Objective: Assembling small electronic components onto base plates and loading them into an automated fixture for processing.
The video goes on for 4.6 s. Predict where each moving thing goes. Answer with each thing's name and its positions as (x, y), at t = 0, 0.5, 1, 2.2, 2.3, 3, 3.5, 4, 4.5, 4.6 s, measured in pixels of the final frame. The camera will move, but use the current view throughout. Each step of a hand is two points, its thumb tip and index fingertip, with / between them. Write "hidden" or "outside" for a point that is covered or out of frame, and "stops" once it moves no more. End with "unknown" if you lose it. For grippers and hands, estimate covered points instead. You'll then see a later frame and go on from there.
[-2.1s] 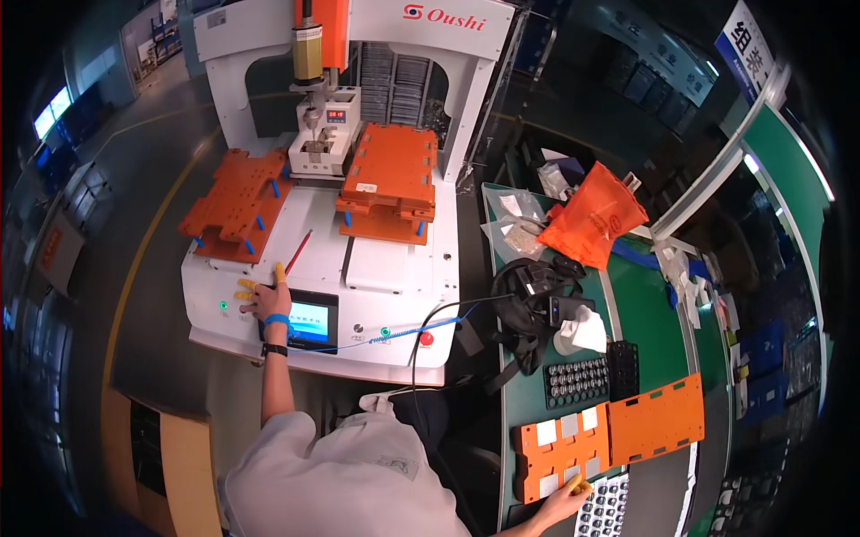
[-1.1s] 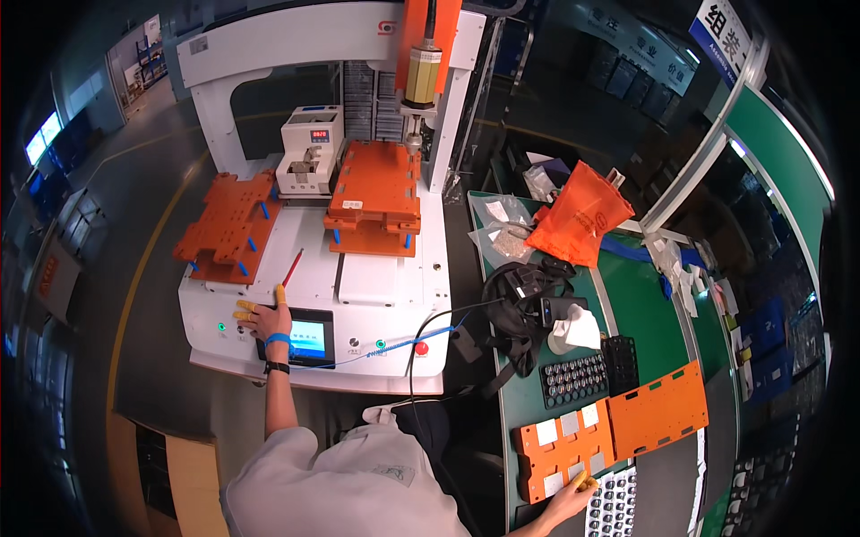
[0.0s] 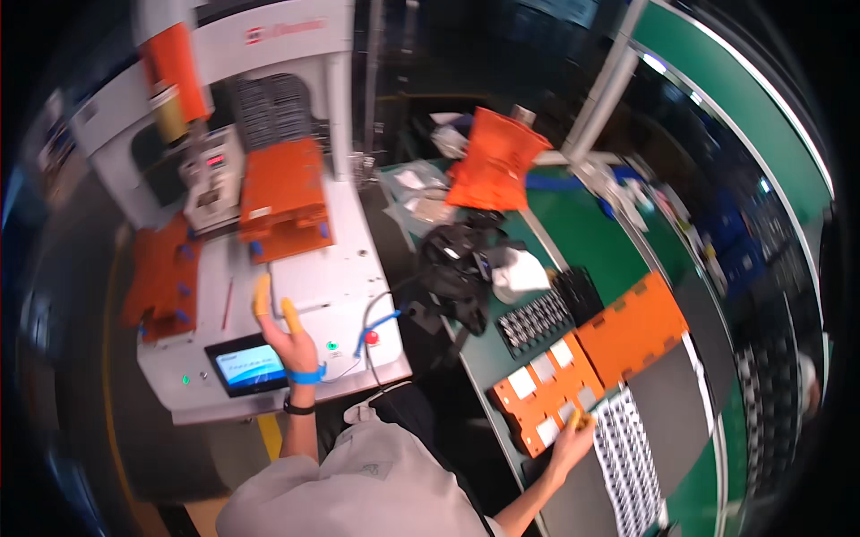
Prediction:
white plate with black knob: (586, 397) (586, 397) (586, 395) (596, 529) (595, 531) outside outside outside outside outside
white plate with black knob: (567, 412) (567, 412) (567, 412) (567, 412) (567, 412) (567, 412) (567, 412) (567, 412) (600, 512) (599, 513)
left hand: (283, 300)/(264, 280) (534, 422)/(555, 380) (532, 416)/(546, 378) stops
right hand: (576, 411)/(578, 418) (583, 403)/(577, 416) (585, 401)/(582, 405) (574, 527)/(582, 533) (577, 535)/outside outside outside outside (590, 512)/(592, 524) (586, 512)/(589, 523)

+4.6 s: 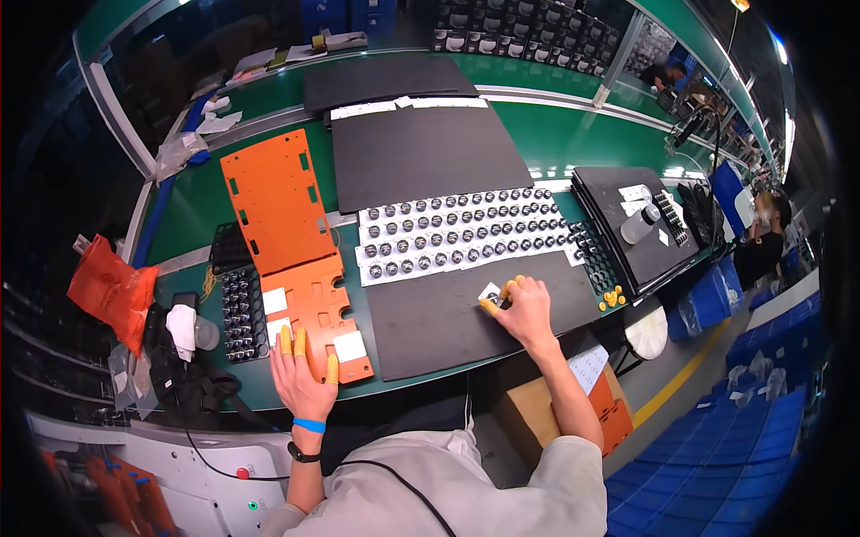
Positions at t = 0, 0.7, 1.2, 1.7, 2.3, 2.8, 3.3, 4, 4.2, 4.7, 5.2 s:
white plate with black knob: (492, 297) (537, 273) (563, 260) stops
white plate with black knob: (349, 346) (349, 346) (349, 346) (349, 346) (349, 346) (374, 341) (555, 272) (545, 281) stops
left hand: (328, 354)/(298, 330) (327, 355)/(298, 331) (328, 354)/(298, 330) (328, 355)/(298, 331) (281, 353)/(267, 338) (276, 338)/(267, 340) (268, 328)/(265, 332) (267, 329)/(265, 336) (271, 328)/(271, 333) (271, 337)/(269, 340) (264, 322)/(269, 327)
right hand: (492, 297)/(510, 295) (542, 275)/(550, 266) (567, 263)/(574, 253) (569, 260)/(584, 246) (389, 338)/(398, 330) (383, 338)/(391, 342) (560, 281)/(563, 280) (416, 343)/(402, 331) (326, 387)/(315, 353) (316, 383)/(315, 351) (325, 374)/(322, 347)

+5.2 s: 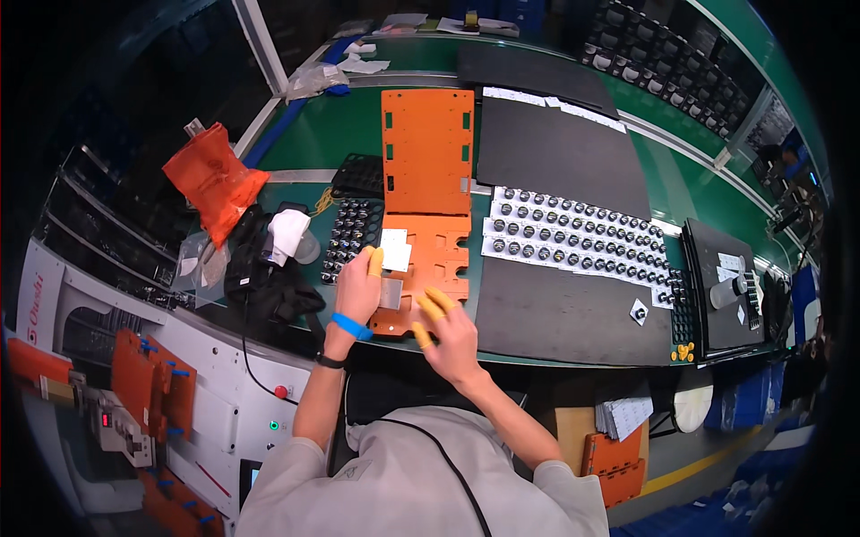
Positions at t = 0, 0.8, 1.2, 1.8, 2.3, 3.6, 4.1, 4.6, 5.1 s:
white plate with black knob: (638, 311) (638, 311) (637, 310) (642, 304) (648, 300) hidden (654, 295) stops
white plate with black knob: (396, 256) (611, 306) (619, 304) (619, 306) (619, 306) (637, 296) (643, 293) stops
white plate with black knob: (390, 293) (443, 338) (439, 335) (434, 334) (440, 349) (449, 364) (484, 353) (549, 322) (627, 298)
left hand: (377, 254)/(379, 261) (464, 320)/(492, 330) (461, 315)/(487, 327) (455, 314)/(482, 324) (464, 325)/(492, 335) (473, 344)/(496, 355) (494, 334)/(513, 345) (475, 290)/(471, 282) (383, 242)/(370, 245)
right hand: (420, 323)/(429, 296) (610, 312)/(622, 301) (632, 305)/(644, 300) (652, 310)/(660, 298) (651, 302)/(660, 300) (641, 295)/(650, 293) (505, 359)/(514, 333) (549, 337)/(564, 321) (630, 305)/(640, 289)

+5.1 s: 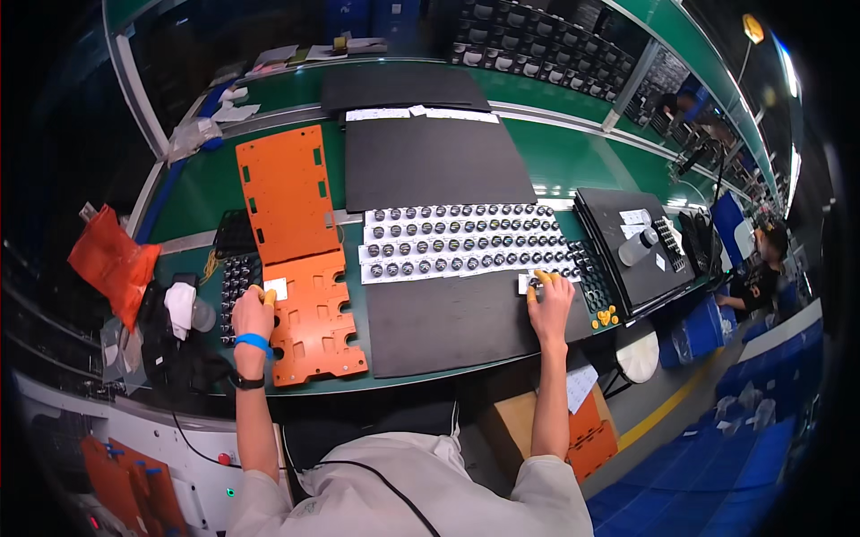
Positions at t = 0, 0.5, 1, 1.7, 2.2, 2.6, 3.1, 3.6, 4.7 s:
white plate with black knob: (275, 289) (341, 288) (427, 335) (490, 299) (514, 279) stops
left hand: (269, 292)/(259, 298) (331, 304)/(325, 295) (406, 351)/(407, 345) (400, 355)/(402, 335) (364, 350)/(368, 338) (365, 351)/(368, 341) (355, 351)/(357, 339) (340, 349)/(341, 339) (348, 345)/(331, 312)
right hand: (532, 289)/(538, 272) (513, 279)/(523, 264) (430, 347)/(434, 326) (494, 306)/(507, 293) (516, 286)/(524, 272) (518, 283)/(526, 268) (527, 279)/(539, 264) (554, 291)/(564, 286) (548, 288)/(559, 286)

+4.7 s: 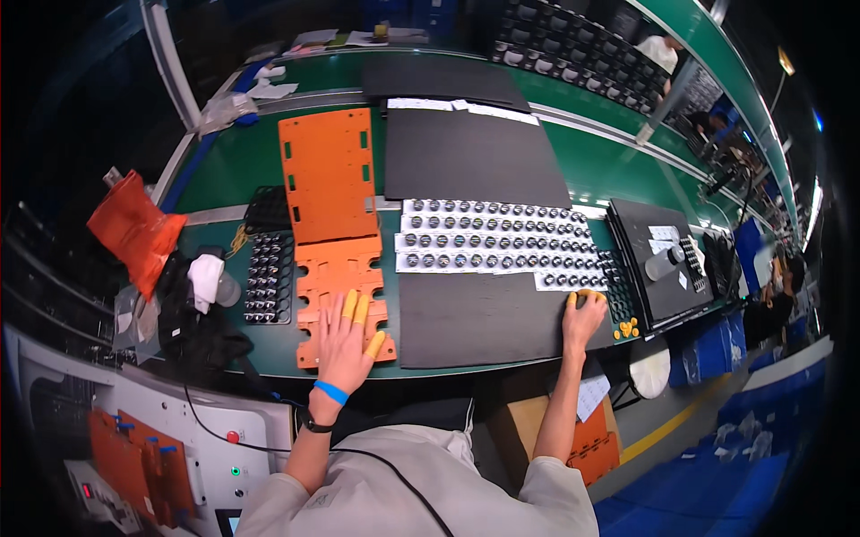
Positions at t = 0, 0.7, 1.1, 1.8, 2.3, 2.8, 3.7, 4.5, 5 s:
small white square plate: (460, 105) (460, 105) (461, 106) (461, 114) (461, 119) (449, 125) (449, 125) (445, 128) (427, 147)
small white square plate: hidden hidden hidden hidden (477, 109) (472, 112) (469, 111) (461, 120) (442, 134)
left hand: (376, 333)/(361, 299) (363, 344)/(340, 299) (366, 342)/(337, 297) (366, 342)/(338, 290) unknown
right hand: (574, 295)/(584, 293) (470, 169)/(481, 149) (441, 123)/(458, 109) (433, 117)/(449, 110) (429, 130)/(448, 117) (445, 116)/(467, 110) (441, 115)/(464, 111) (432, 131)/(455, 119) (414, 156)/(438, 137)

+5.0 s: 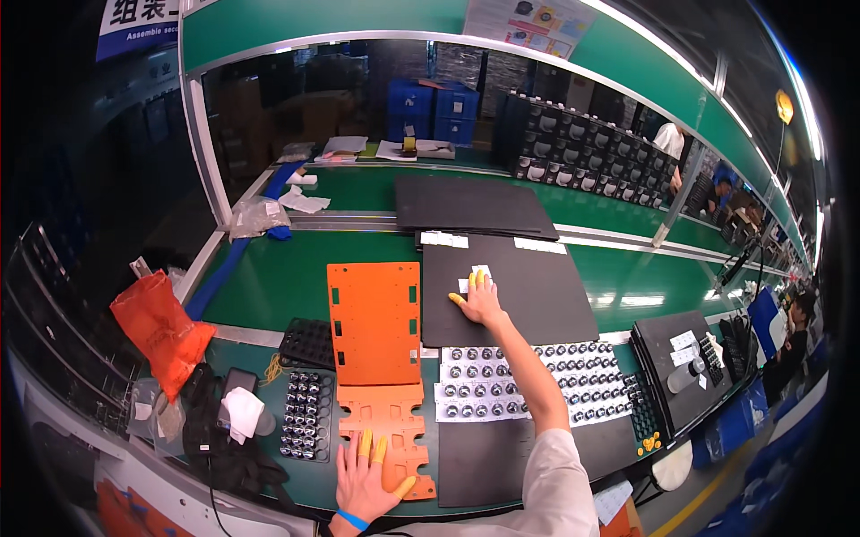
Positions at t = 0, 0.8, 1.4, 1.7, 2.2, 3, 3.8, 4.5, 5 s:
small white square plate: (465, 285) (484, 290) (484, 290) (484, 290) (484, 290) (484, 290) (484, 290) (484, 290) hidden
small white square plate: (480, 271) (484, 275) (484, 275) (484, 275) (484, 275) (484, 275) (484, 275) (470, 316) (435, 381)
small white square plate: (460, 242) (455, 252) (451, 322) stops
small white square plate: (445, 239) (445, 239) (450, 244) (447, 244) (479, 261) hidden (473, 300) stops
small white square plate: (429, 238) (429, 238) (431, 240) (429, 240) (461, 260) (449, 295) (430, 350) (424, 383) (431, 388)
left hand: (411, 479)/(380, 440) (413, 478)/(381, 439) (412, 476)/(381, 438) (413, 477)/(383, 439) (412, 478)/(380, 443) (413, 475)/(390, 437) (411, 349)/(453, 357) (425, 364)/(438, 372) (410, 353)/(451, 361)
right hand: (451, 294)/(474, 273) (437, 269)/(455, 256) (416, 256)/(436, 237) (416, 256)/(431, 241) (456, 276)/(462, 260) (456, 304)/(457, 301) (449, 357)/(449, 350) (469, 335)/(465, 334) (468, 333)/(467, 327)

